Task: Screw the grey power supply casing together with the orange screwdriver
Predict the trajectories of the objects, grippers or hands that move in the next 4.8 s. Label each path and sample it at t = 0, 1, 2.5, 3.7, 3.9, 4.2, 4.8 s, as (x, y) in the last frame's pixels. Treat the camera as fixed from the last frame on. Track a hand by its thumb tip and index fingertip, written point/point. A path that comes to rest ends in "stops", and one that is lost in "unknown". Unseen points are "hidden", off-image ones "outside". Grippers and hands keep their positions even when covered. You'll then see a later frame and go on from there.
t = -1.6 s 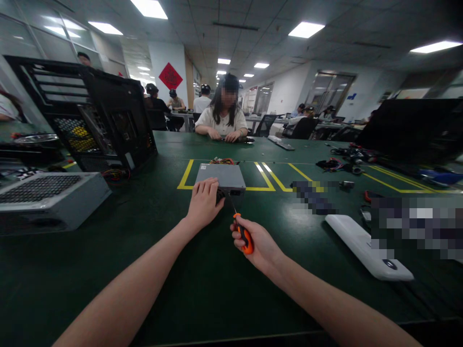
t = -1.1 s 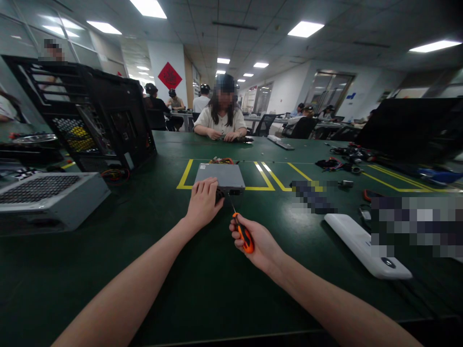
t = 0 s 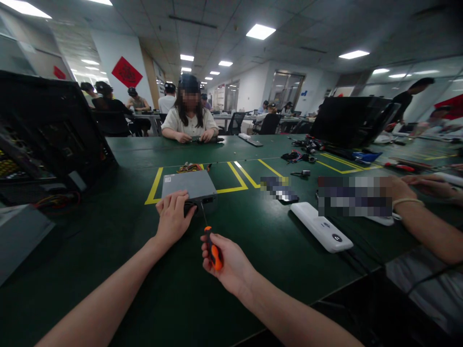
right hand: (209, 236)/(204, 237) (216, 233)/(209, 236) (207, 233)/(200, 237) (211, 228)/(209, 232) stops

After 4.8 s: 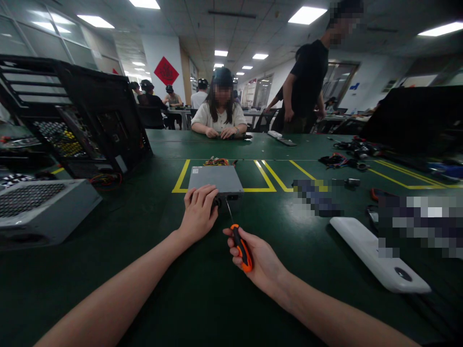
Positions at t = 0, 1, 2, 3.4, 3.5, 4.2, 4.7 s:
left hand: (215, 206)/(220, 191) (218, 207)/(220, 192) (217, 207)/(219, 192) (220, 209)/(223, 198) (218, 208)/(221, 189) (210, 210)/(221, 193) (209, 214)/(220, 195)

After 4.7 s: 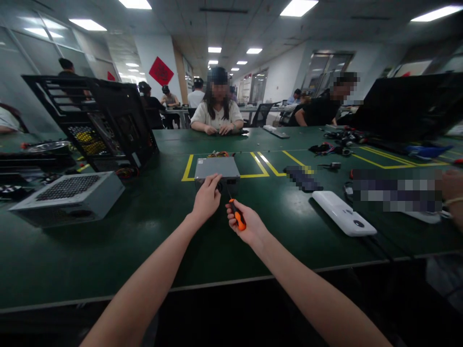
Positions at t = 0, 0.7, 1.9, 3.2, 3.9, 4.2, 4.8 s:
orange and black screwdriver: (237, 213) (236, 215) (258, 223) (255, 235) (272, 231) (276, 234) (272, 238)
left hand: (215, 191)/(223, 176) (222, 184)/(221, 178) (220, 185)/(221, 177) (227, 193)/(229, 193) (233, 194)/(233, 189) (233, 196)/(235, 188) (233, 199)/(236, 192)
right hand: (234, 202)/(230, 205) (233, 203)/(231, 206) (255, 213)/(249, 210) (254, 227)/(247, 219) (265, 232)/(271, 226) (272, 235)/(275, 224) (269, 239)/(268, 232)

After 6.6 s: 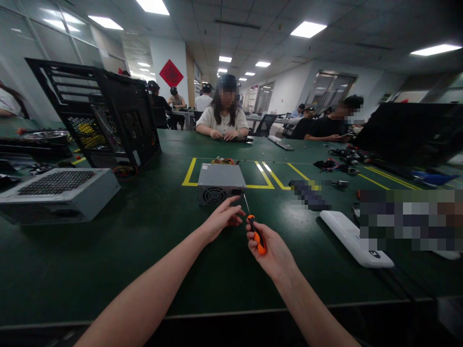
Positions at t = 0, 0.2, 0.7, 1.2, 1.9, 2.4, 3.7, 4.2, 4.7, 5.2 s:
orange and black screwdriver: (256, 233) (255, 233) (257, 230) (264, 228) (263, 229) (263, 229) (261, 230) (261, 230) stops
left hand: (242, 206)/(241, 197) (242, 207)/(241, 197) (242, 207)/(241, 199) (237, 204)/(238, 193) (232, 202)/(234, 193) (237, 206)/(240, 193) (238, 209)/(240, 201) (238, 208)/(240, 199) (242, 211)/(246, 200) (243, 211)/(247, 201)

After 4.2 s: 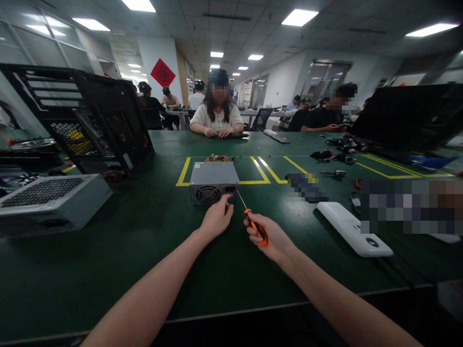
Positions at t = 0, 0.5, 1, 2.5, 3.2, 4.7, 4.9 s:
orange and black screwdriver: (255, 227) (253, 227) (251, 228) (241, 220) (272, 197) (265, 206) (263, 207)
left hand: (232, 206)/(234, 196) (236, 208)/(239, 197) (237, 209)/(241, 198) (244, 199)/(240, 210) (228, 200)/(231, 192) (231, 203)/(234, 199) (231, 203)/(234, 198)
right hand: (249, 214)/(248, 217) (249, 214)/(245, 218) (250, 215)/(244, 217) (249, 237)/(235, 231) (276, 192)/(269, 195) (259, 210)/(260, 202) (258, 212)/(257, 204)

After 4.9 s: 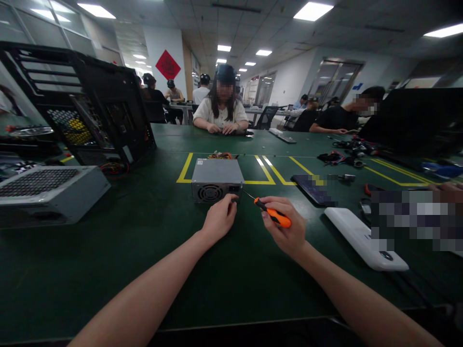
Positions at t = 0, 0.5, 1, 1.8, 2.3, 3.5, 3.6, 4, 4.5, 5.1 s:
orange and black screwdriver: (271, 212) (261, 221) (255, 224) (253, 221) (254, 222) (251, 224) (249, 224) (266, 218) (259, 219) (260, 219)
left hand: (235, 204)/(239, 199) (236, 205)/(239, 196) (237, 206)/(240, 199) (236, 206)/(239, 196) (237, 206)/(240, 199) (219, 193)/(224, 181) stops
right hand: (265, 217)/(266, 208) (256, 227)/(250, 220) (247, 246)/(251, 223) (252, 242)/(248, 222) (251, 244)/(250, 222) (250, 245)/(246, 224) (249, 245)/(243, 226) (263, 225)/(260, 220) (256, 229)/(253, 223) (258, 225)/(254, 217)

